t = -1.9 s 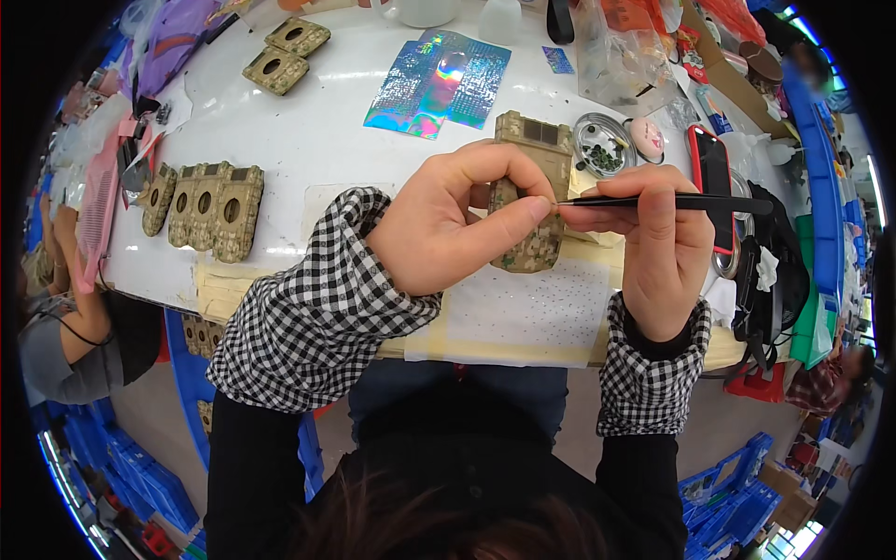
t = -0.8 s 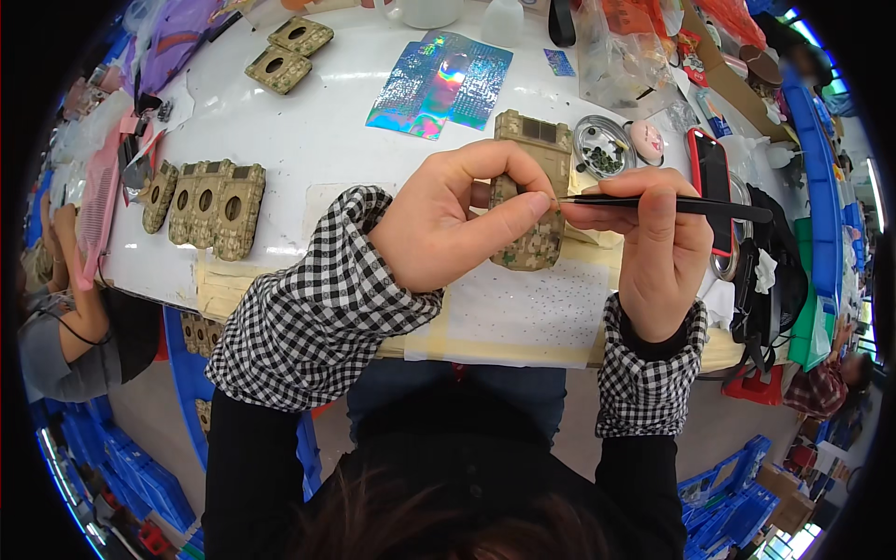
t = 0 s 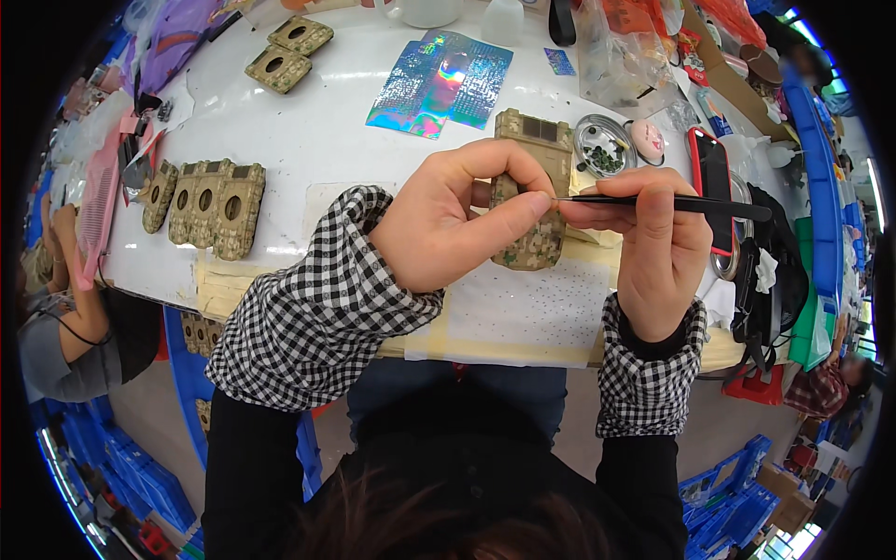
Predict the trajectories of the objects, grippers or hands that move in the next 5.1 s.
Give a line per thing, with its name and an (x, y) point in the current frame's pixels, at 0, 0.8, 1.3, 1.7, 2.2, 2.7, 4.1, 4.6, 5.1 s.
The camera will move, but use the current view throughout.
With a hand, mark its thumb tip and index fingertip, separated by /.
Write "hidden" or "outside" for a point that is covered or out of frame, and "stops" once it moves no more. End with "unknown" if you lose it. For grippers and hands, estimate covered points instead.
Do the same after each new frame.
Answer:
black tweezers: (669, 203) (660, 237) (654, 240) (652, 243) (653, 240) (651, 239) (648, 237) (643, 241) (639, 244)
left hand: (541, 206)/(545, 202) (521, 184)/(544, 161) (526, 196)/(546, 158) (526, 205)/(547, 157) (523, 205)/(546, 159) (522, 211)/(545, 159) (512, 206)/(541, 163) stops
right hand: (655, 183)/(603, 185) (615, 228)/(588, 206) (599, 229)/(583, 207) (596, 233)/(584, 207) stops

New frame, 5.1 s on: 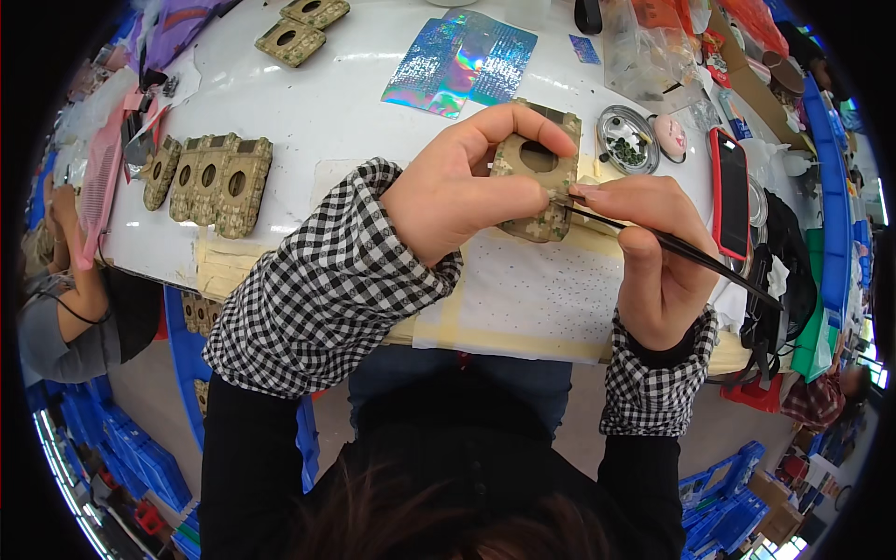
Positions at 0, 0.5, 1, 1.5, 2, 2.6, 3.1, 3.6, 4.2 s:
left hand: (538, 199)/(564, 150) (535, 201)/(565, 151) (538, 193)/(567, 143) (539, 202)/(571, 141) (537, 203)/(569, 139) (532, 203)/(572, 128) (537, 209)/(576, 122) stops
right hand: (604, 232)/(603, 197) (619, 232)/(609, 198) (627, 228)/(612, 192) (606, 234)/(605, 195) (598, 235)/(600, 195) (581, 247)/(594, 195) (600, 249)/(605, 196) (617, 243)/(612, 202) (603, 247)/(604, 197)

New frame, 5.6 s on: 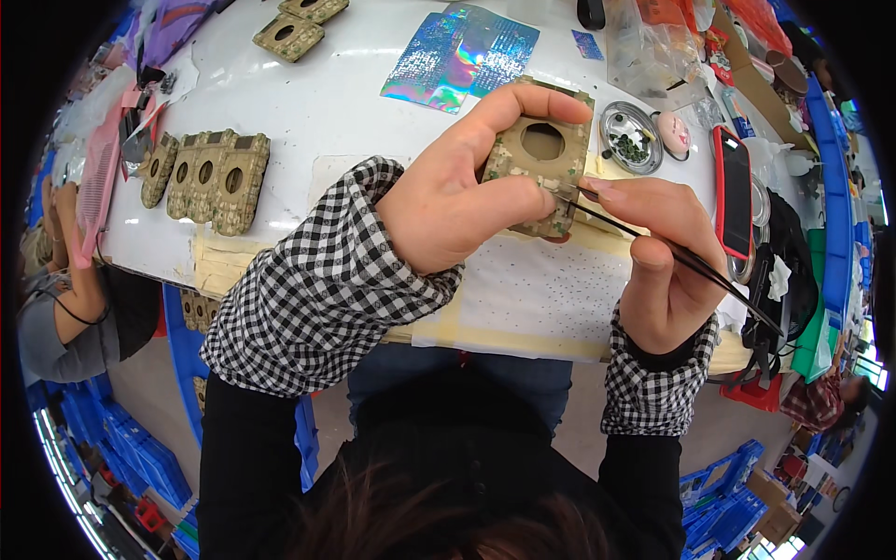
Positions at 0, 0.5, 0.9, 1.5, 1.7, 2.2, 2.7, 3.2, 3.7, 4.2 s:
black tweezers: (675, 251) (691, 248) (704, 214) (698, 209) (694, 208) (693, 211) (709, 216) (696, 206) (694, 207) (699, 220)
left hand: (540, 203)/(579, 114) (546, 202)/(579, 113) (555, 190)/(577, 155) (568, 190)/(568, 196) (567, 190)/(566, 196) (564, 188)/(560, 196) (571, 189)/(568, 188) (571, 207)/(570, 204) (569, 206)/(569, 203) (547, 177)/(564, 171)
right hand: (610, 247)/(611, 195) (655, 243)/(629, 193) (719, 215)/(658, 179) (698, 201)/(652, 174) (694, 200)/(649, 173) (692, 204)/(647, 176) (720, 206)/(663, 177) (713, 194)/(650, 186) (707, 192)/(646, 185) (694, 207)/(643, 195)

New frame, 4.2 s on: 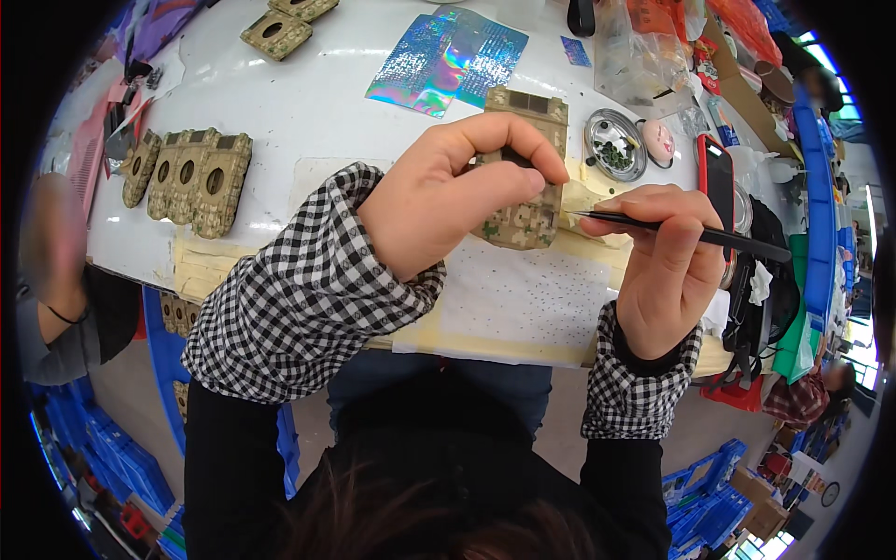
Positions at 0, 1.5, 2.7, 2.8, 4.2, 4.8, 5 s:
black tweezers: (685, 230) (663, 246) stops
right hand: (680, 217)/(628, 204) (628, 238)/(598, 206) (626, 238)/(594, 207) (625, 239)/(593, 207) (620, 242)/(596, 204) stops

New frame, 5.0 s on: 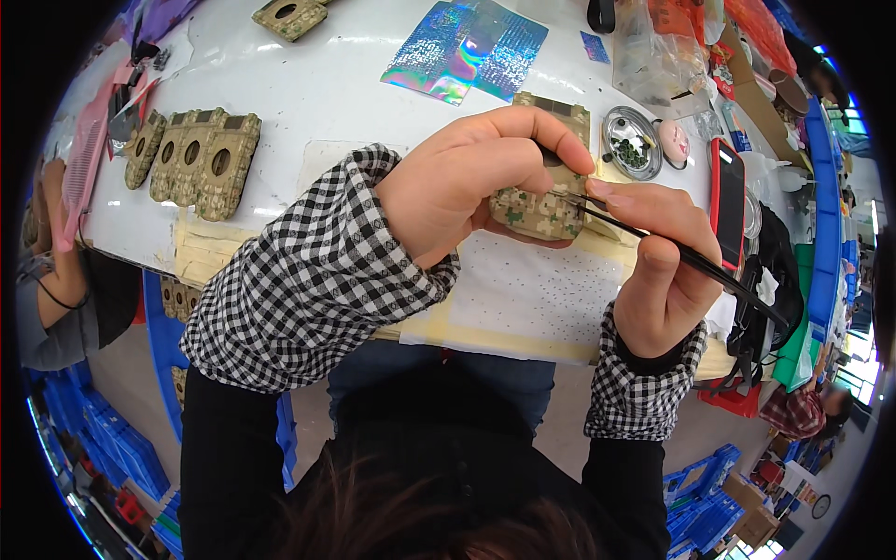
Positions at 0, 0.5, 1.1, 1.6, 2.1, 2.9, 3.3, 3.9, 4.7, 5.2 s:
camouflage model tank hull: (543, 168) (541, 167) (543, 168) (547, 161) (553, 120) (537, 140) (532, 140) (528, 145) (544, 174) (543, 176)
black tweezers: (678, 248) (675, 247) (676, 248) (722, 237) (713, 241) (719, 246) (671, 264) (655, 252) (706, 222) (701, 223)
thin glue applicator needle: hidden hidden hidden hidden hidden hidden hidden (619, 207) (639, 189) (633, 188)
left hand: (546, 166)/(582, 163) (545, 166)/(581, 163) (552, 187)/(581, 166) (543, 125)/(586, 125) (507, 55)/(519, 54) (494, 74)/(517, 86) (485, 75)/(530, 89) (486, 71)/(534, 94) (516, 86)/(554, 112) (518, 86)/(555, 112)
right hand: (638, 241)/(614, 201) (633, 237)/(613, 203) (635, 234)/(614, 201) (750, 251)/(694, 177) (703, 201)/(683, 189) (706, 209)/(695, 203) (642, 226)/(660, 200) (629, 216)/(648, 201) (669, 190)/(662, 173) (659, 191)/(653, 174)

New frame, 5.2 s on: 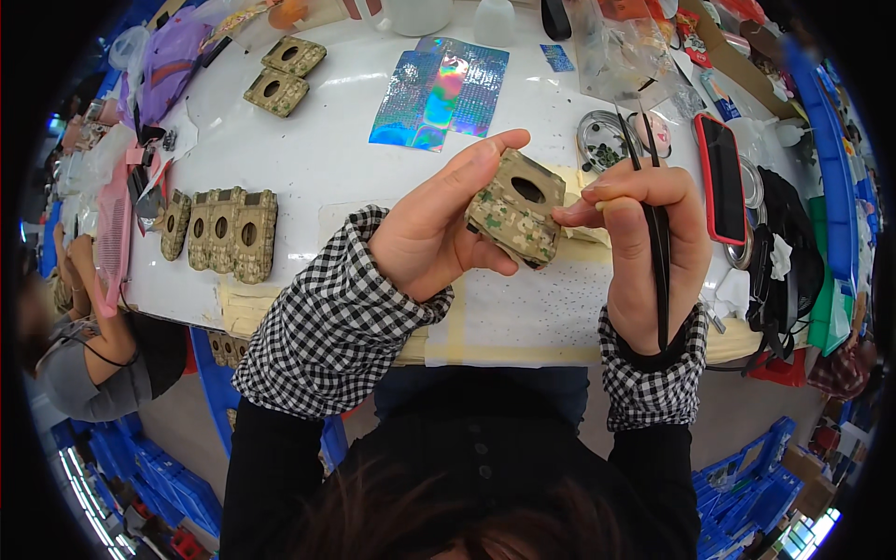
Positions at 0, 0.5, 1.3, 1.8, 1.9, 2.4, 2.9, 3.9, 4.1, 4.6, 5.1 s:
camouflage model tank hull: (518, 206) (517, 205) (509, 191) (516, 192) (519, 194) (525, 201) (526, 201) (524, 202) (526, 202) (509, 188) (512, 199)
black tweezers: (655, 224) (670, 230) (689, 239) (686, 250) (692, 258) (652, 246) hidden hidden (652, 244) (670, 253) (689, 272)
thin glue applicator needle: (582, 207) (601, 208) (624, 210) (630, 206) (631, 216) (586, 226) hidden hidden (586, 225) (621, 215) (618, 241)
left hand: (473, 135)/(522, 141) (473, 137)/(522, 142) (471, 137)/(506, 126) (488, 144)/(505, 120) (491, 149)/(508, 118) (501, 159)/(511, 120) (503, 157)/(511, 122) (504, 160)/(511, 121) (504, 159)/(512, 122) (473, 138)/(502, 123) (484, 151)/(529, 142)

